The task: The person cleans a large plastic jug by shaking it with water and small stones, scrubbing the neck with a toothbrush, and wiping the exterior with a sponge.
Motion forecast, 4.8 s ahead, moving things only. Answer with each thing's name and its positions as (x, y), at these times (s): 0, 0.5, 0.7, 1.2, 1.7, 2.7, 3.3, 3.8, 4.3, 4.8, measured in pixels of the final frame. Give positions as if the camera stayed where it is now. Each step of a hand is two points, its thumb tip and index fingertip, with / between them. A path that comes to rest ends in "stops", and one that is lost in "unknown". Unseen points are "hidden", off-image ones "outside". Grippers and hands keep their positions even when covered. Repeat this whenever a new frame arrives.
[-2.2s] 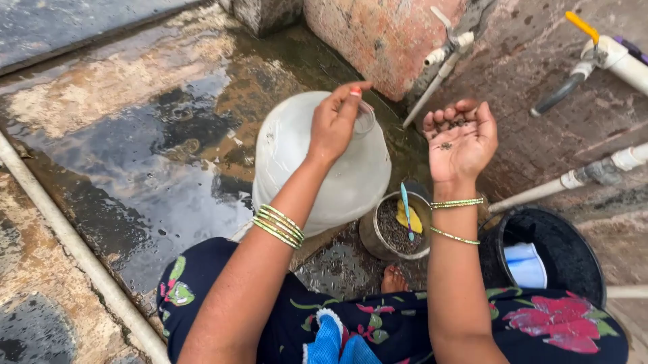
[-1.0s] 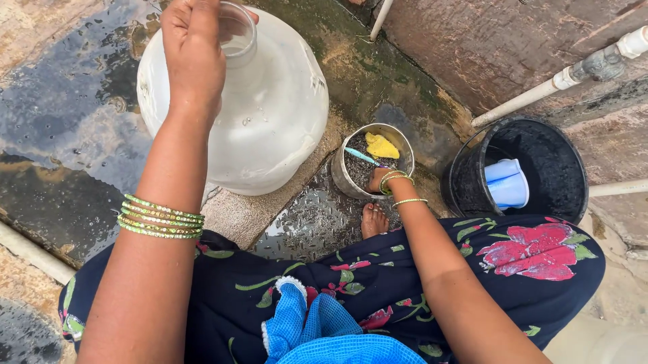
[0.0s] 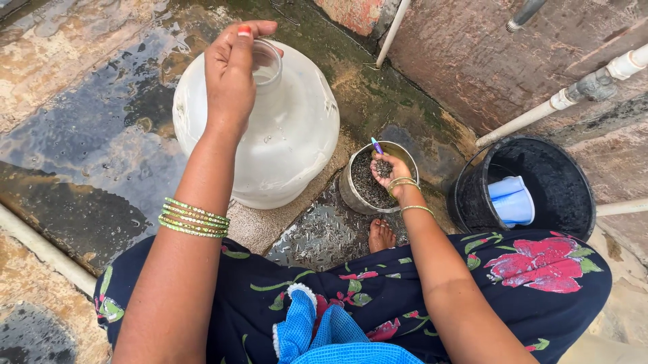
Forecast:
large translucent plastic jug: (258, 123) (259, 123) (269, 122) (269, 115) (263, 119) (261, 118) (271, 113) (258, 117) (266, 116) (265, 111)
handful of small dark stones: (384, 169) (387, 166) (395, 113) (341, 23) (328, 14) (345, 18) hidden hidden hidden hidden
left hand: (244, 25)/(270, 28) (247, 22)/(273, 22) (265, 25)/(290, 24) (273, 12)/(307, 11) (282, 18)/(308, 19) (277, 13)/(317, 24) (290, 47)/(307, 26) (261, 45)/(281, 24) (269, 44)/(287, 25) (252, 37)/(272, 17)
right hand: (380, 155)/(376, 154) (399, 156)/(394, 151) (409, 99)/(407, 93) outside outside outside (384, 155)/(381, 151) (385, 161)/(388, 151) outside outside

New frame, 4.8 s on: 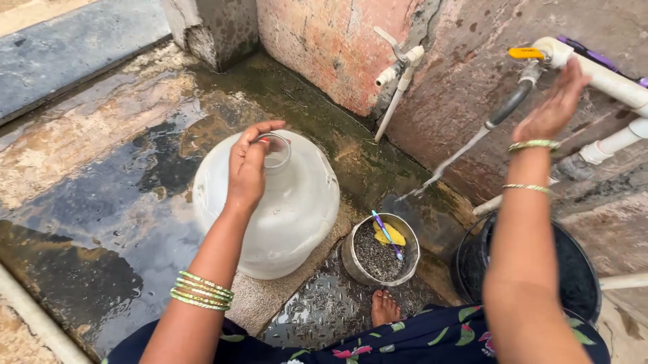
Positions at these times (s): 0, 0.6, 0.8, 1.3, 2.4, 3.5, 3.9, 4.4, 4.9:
large translucent plastic jug: (268, 203) (267, 205) (268, 208) (267, 205) (284, 207) (288, 180) (293, 180) (279, 193) (270, 190)
purple and teal toothbrush: (387, 235) (387, 235) (387, 235) (387, 235) (448, 178) (388, 208) (371, 170) (314, 229) (301, 188)
left hand: (262, 143)/(280, 126) (256, 144)/(275, 128) (258, 146)/(276, 130) (263, 142)/(281, 126) (320, 161)/(296, 133) (324, 170)/(314, 145) (334, 169)/(325, 148) (329, 176)/(317, 147) (315, 155)/(290, 119)
right hand: (585, 81)/(568, 59) (463, 140)/(453, 141) (480, 86)/(525, 71) (378, 218)/(391, 196) (457, 151)/(468, 152) (338, 94)/(341, 97) (336, 93)/(340, 92) (333, 113)/(341, 115) (311, 124)/(317, 122)

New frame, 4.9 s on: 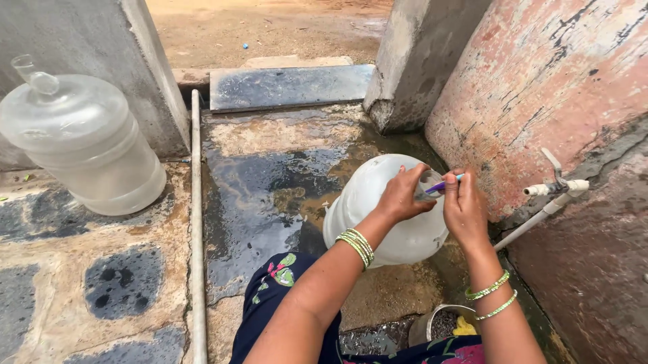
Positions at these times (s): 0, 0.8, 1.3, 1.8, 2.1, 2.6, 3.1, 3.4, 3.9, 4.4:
large translucent plastic jug: (388, 210) (392, 208) (395, 208) (392, 210) (390, 207) (394, 207) (393, 207) (399, 207) stops
purple and teal toothbrush: (439, 186) (441, 181) (446, 180) (452, 181) (428, 187) (430, 184) (435, 183) (428, 181) (429, 181) (438, 181)
left hand: (435, 202)/(429, 168) (441, 199)/(437, 184) (439, 199)/(436, 184) (440, 205)/(440, 186) (437, 199)/(438, 181) (441, 190)/(437, 167) (433, 197)/(431, 162) (442, 186)/(435, 162) (437, 199)/(438, 176) (434, 200)/(436, 178)
right hand: (449, 172)/(452, 174) (444, 162)/(448, 164) (448, 159)/(452, 160) (457, 156)/(459, 161) (433, 163)/(438, 166) (434, 167)/(439, 166) (438, 161)/(441, 166) (430, 160)/(436, 167) (431, 158)/(438, 162) (437, 159)/(441, 163)

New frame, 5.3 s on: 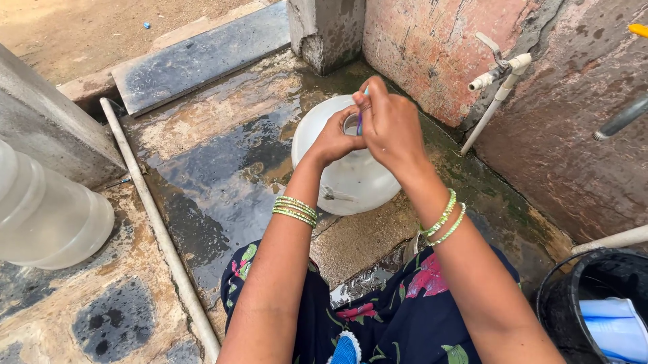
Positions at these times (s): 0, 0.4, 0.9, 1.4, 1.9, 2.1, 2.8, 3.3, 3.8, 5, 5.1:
purple and teal toothbrush: (360, 120) (366, 117) (377, 104) (378, 108) (374, 115) (369, 126) (363, 129) (371, 111) (391, 105) (364, 126) (357, 127)
left hand: (372, 141)/(371, 111) (377, 142)/(373, 116) (381, 144)/(377, 121) (385, 149)/(381, 130) (386, 150)/(370, 113) (377, 152)/(370, 102) (384, 138)/(380, 113) (383, 143)/(380, 116) (388, 144)/(384, 121) (373, 143)/(368, 103) (375, 135)/(372, 102)
right hand: (359, 92)/(366, 95) (367, 86)/(377, 97) (378, 69)/(380, 81) (378, 63)/(376, 83) (371, 79)/(381, 89) (367, 104)/(373, 108) (366, 98)/(373, 98) (370, 80)/(374, 87) (394, 76)/(393, 81) (362, 117)/(372, 114) (357, 118)/(365, 113)

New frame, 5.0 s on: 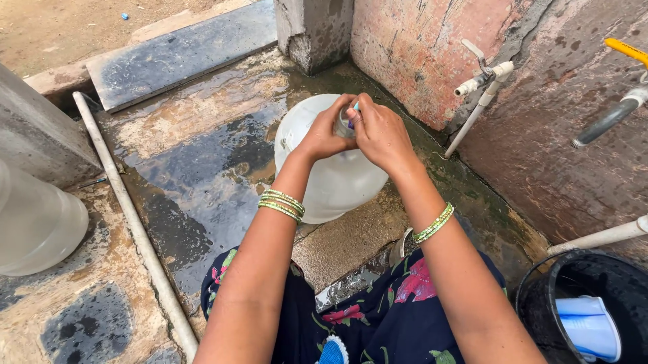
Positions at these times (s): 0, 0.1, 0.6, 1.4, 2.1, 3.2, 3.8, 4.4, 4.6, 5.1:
large translucent plastic jug: (332, 159) (330, 156) (332, 157) (334, 155) (338, 156) (343, 155) stops
purple and teal toothbrush: (352, 121) (345, 122) (346, 121) (349, 126) (369, 101) (365, 121) (368, 117) (394, 97) (354, 129) (355, 130)
left hand: (361, 139)/(356, 99) (363, 131)/(360, 98) (367, 137)/(365, 111) (370, 141)/(368, 120) (373, 146)/(370, 125) (380, 155)/(372, 93) (381, 144)/(376, 119) (384, 148)/(374, 128) (378, 148)/(372, 128) (378, 149)/(374, 130)
right hand: (351, 112)/(361, 110) (346, 113)/(353, 108) (353, 91)/(357, 92) (360, 96)/(362, 95) (370, 67)/(370, 79) (369, 97)/(375, 107) (376, 87)/(379, 97) (411, 57)/(406, 76) (361, 97)/(366, 106) (353, 100)/(361, 111)

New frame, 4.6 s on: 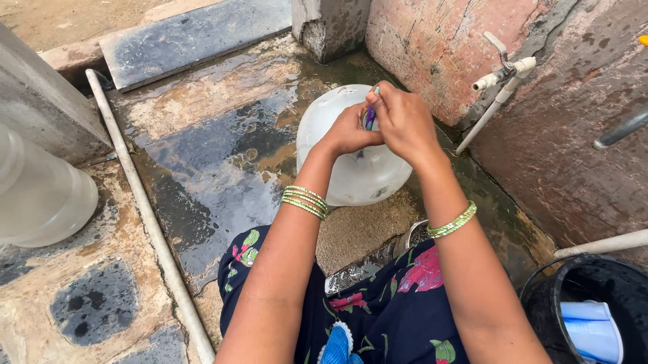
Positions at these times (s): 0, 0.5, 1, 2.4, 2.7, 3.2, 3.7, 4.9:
purple and teal toothbrush: (369, 119) (370, 120) (370, 120) (380, 112) (407, 91) (408, 90) (387, 111) (402, 95)
left hand: (390, 140)/(385, 120) (389, 142)/(386, 123) (390, 140)/(389, 118) (401, 135)/(391, 91) (404, 129)/(393, 110) (402, 129)/(391, 104) (389, 134)/(379, 97) (401, 134)/(391, 119)
right hand: (379, 86)/(382, 96) (371, 89)/(377, 101) (370, 94)/(373, 105) (381, 89)/(388, 99) (430, 46)/(419, 66) (423, 50)/(415, 70) (395, 86)/(397, 105) (421, 55)/(412, 77)

